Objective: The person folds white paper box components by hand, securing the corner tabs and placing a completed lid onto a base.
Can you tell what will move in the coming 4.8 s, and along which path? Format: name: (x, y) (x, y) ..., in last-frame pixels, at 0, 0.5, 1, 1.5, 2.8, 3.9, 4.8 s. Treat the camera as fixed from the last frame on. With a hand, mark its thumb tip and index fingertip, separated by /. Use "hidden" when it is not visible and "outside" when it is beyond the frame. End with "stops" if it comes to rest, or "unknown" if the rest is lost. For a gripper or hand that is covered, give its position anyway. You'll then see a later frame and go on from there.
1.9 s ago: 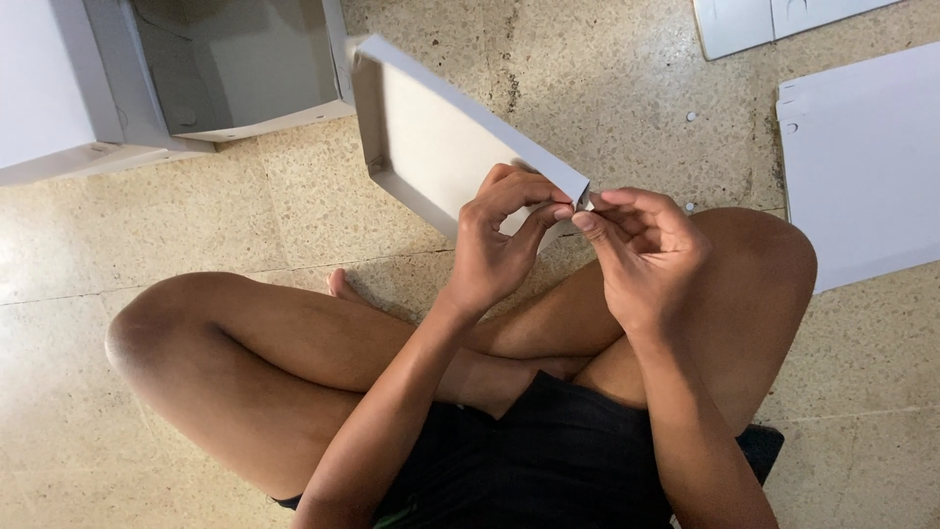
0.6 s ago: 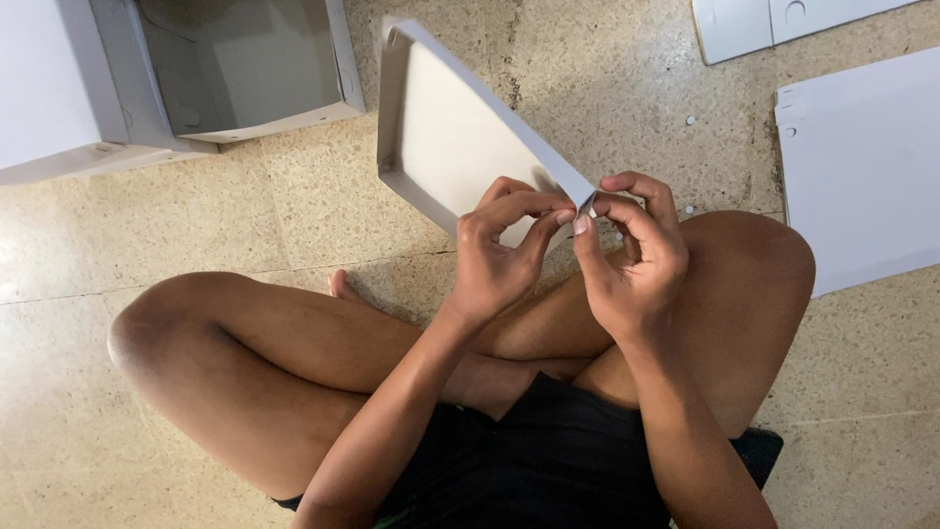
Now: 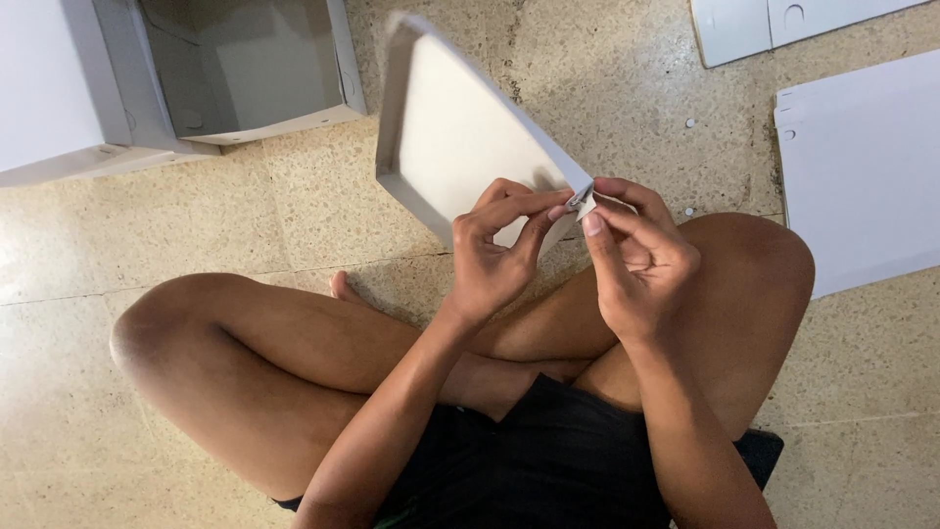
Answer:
shallow white paper box lid: (470, 144) (469, 151) (474, 158) (469, 158) (465, 155) (462, 157) (460, 161)

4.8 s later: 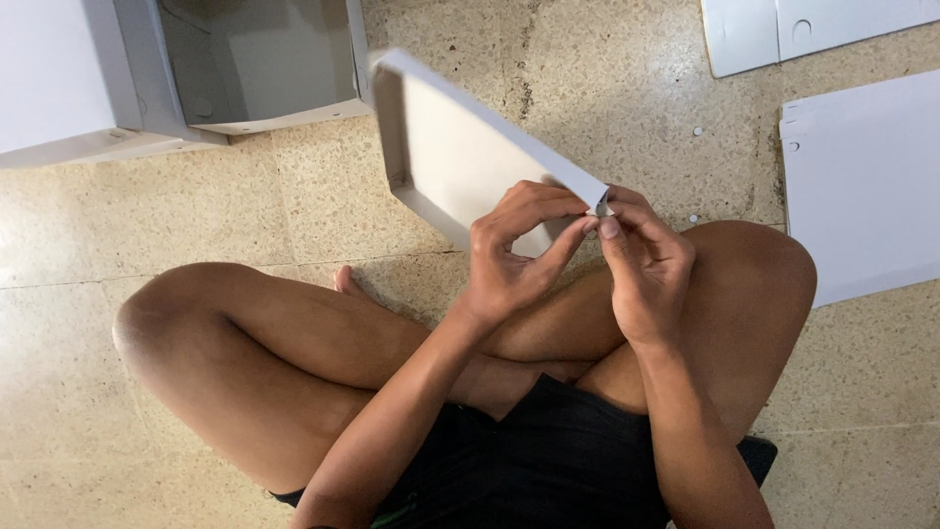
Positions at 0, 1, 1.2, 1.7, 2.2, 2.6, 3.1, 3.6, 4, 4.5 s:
shallow white paper box lid: (479, 159) (487, 175) (488, 178) (482, 181) (478, 185) (491, 181) (514, 168) (500, 162) stops
left hand: (597, 218)/(591, 209) (588, 213)/(585, 204) (587, 214)/(584, 207) (575, 230)/(582, 221) (575, 223)/(576, 215) (582, 223)/(580, 215) (590, 226)/(601, 213) (603, 233)/(603, 221) (591, 231)/(597, 235) (595, 243)/(591, 244)
right hand: (604, 222)/(596, 222) (605, 215)/(608, 217) (599, 216)/(610, 219) (585, 227)/(601, 233) (590, 218)/(602, 194) (586, 233)/(600, 226) (609, 233)/(618, 232) (624, 236)/(620, 236) (617, 234)/(618, 239) (616, 242)/(613, 249)

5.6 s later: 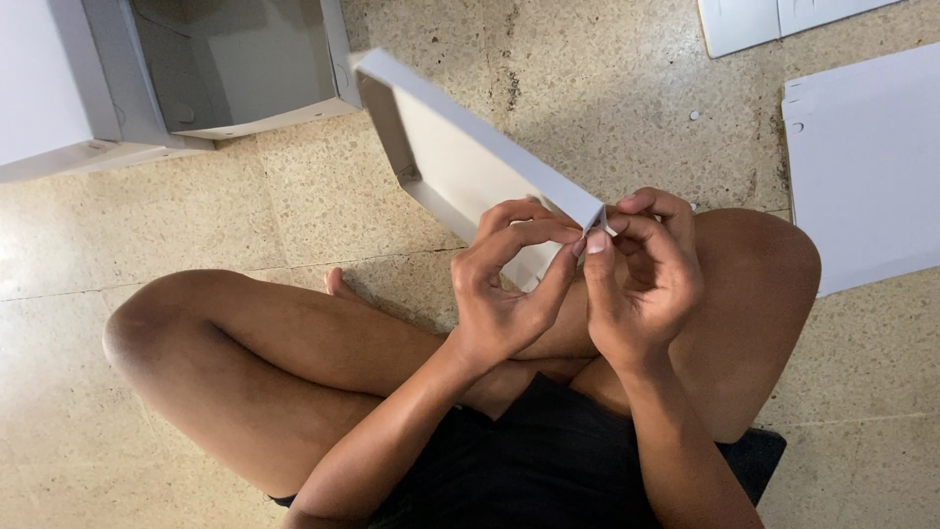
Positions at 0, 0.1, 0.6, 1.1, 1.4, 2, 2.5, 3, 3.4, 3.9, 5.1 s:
shallow white paper box lid: (473, 168) (467, 171) (476, 156) (452, 183) (461, 180) (482, 159) (465, 175) (448, 185) (446, 179) (458, 150) (482, 151)
left hand: (576, 241)/(576, 235) (577, 240)/(576, 234) (567, 238)/(568, 232) (566, 232)/(558, 228) (573, 238)/(567, 234) (576, 222)/(578, 218) (574, 233)/(573, 231) (549, 236)/(549, 244) (540, 238)/(537, 245) (525, 240)/(529, 210) (430, 251)/(439, 244)
right hand: (592, 234)/(599, 233) (595, 234)/(604, 230) (594, 240)/(602, 237) (579, 240)/(597, 236) (584, 242)/(603, 240) (596, 234)/(630, 201) (596, 234)/(577, 223) (577, 243)/(575, 243) (567, 241)/(560, 237) (564, 219)/(574, 216) (559, 234)/(573, 228)

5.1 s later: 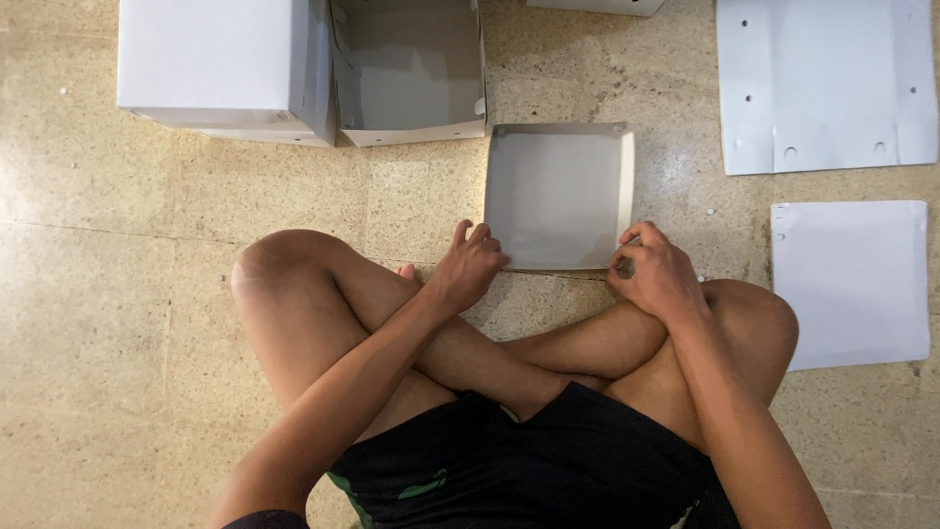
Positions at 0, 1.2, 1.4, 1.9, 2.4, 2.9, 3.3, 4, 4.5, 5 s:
shallow white paper box lid: (560, 197) (576, 183) (574, 181) (577, 183) (584, 177) (541, 236) (515, 237) (515, 233) stops
left hand: (493, 267)/(501, 263) (508, 248)/(505, 252) (502, 244)/(501, 245) (503, 254)/(513, 218) (526, 260)/(527, 255) (564, 338)/(560, 332) (554, 323)/(555, 311) (560, 315)/(550, 297) (556, 318)/(553, 310) (554, 312)/(557, 306)
right hand: (608, 271)/(619, 270) (619, 257)/(624, 257) (621, 264)/(623, 258) (621, 263)/(624, 240) (601, 264)/(605, 240) (574, 318)/(572, 319) (562, 313)/(560, 314) stops

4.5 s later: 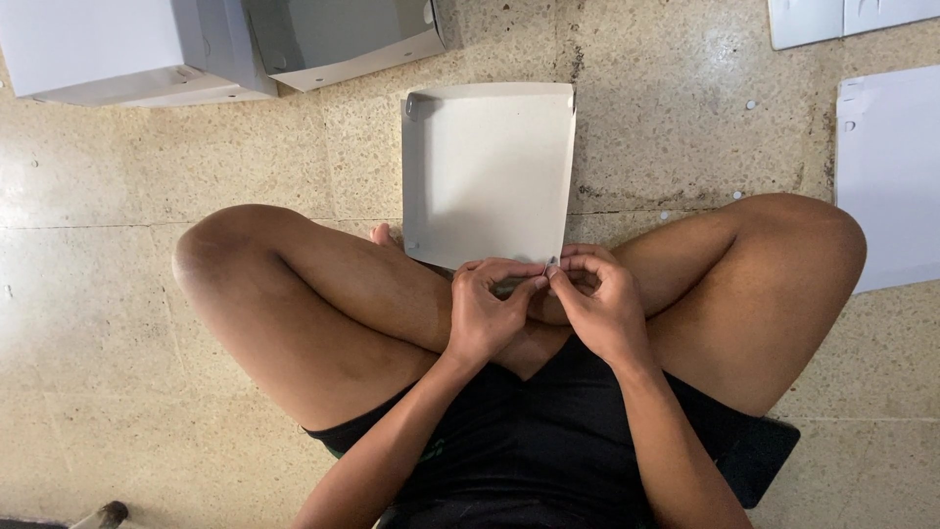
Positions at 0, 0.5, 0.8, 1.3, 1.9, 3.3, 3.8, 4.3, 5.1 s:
shallow white paper box lid: (488, 176) (483, 173) (487, 180) (477, 169) (504, 185) (546, 101) (533, 101) (538, 94) (536, 140)
left hand: (545, 274)/(542, 265) (539, 270)/(543, 262) (538, 268)/(546, 263) (557, 248)/(564, 236) (551, 279)/(569, 217) (512, 232)/(453, 186) (512, 216)/(489, 203) (504, 204)/(492, 200) (446, 96)/(447, 53)
right hand: (552, 267)/(552, 269) (550, 269)/(552, 265) (548, 272)/(552, 269) (562, 256)/(570, 246) (585, 275)/(582, 270) (550, 229)/(558, 169) (611, 162)/(633, 125) (612, 165)/(620, 136) (631, 42)/(629, 5)

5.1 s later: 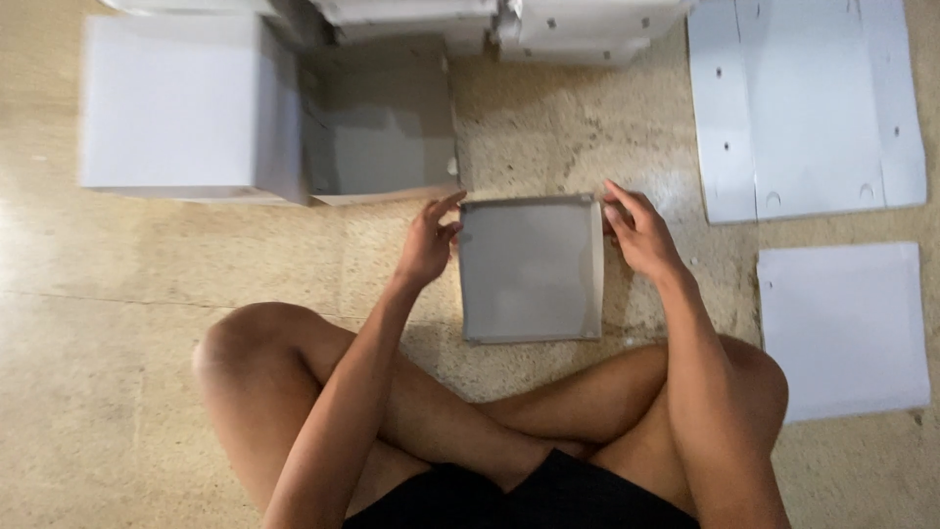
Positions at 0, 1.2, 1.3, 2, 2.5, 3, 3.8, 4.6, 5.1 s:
shallow white paper box lid: (530, 269) (529, 278) (528, 279) (528, 277) (528, 284) (546, 290) (654, 236) (783, 94) outside
deep white paper box base: (382, 123) (382, 123) (382, 123) (382, 123) (382, 123) (382, 123) (458, 168) (490, 208) (490, 208)
left hand: (457, 224)/(463, 194) (484, 231)/(485, 213) (485, 230)/(485, 214) (469, 243)/(475, 207) (483, 248)/(482, 224) (462, 206)/(444, 171) (498, 262)/(510, 255) (169, 462)/(125, 458) (295, 443)/(267, 427)
right hand: (608, 209)/(607, 182) (581, 211)/(579, 206) (581, 211)/(580, 209) (594, 230)/(590, 196) (571, 238)/(576, 213) (595, 228)/(593, 215) (775, 209)/(760, 193) outside outside

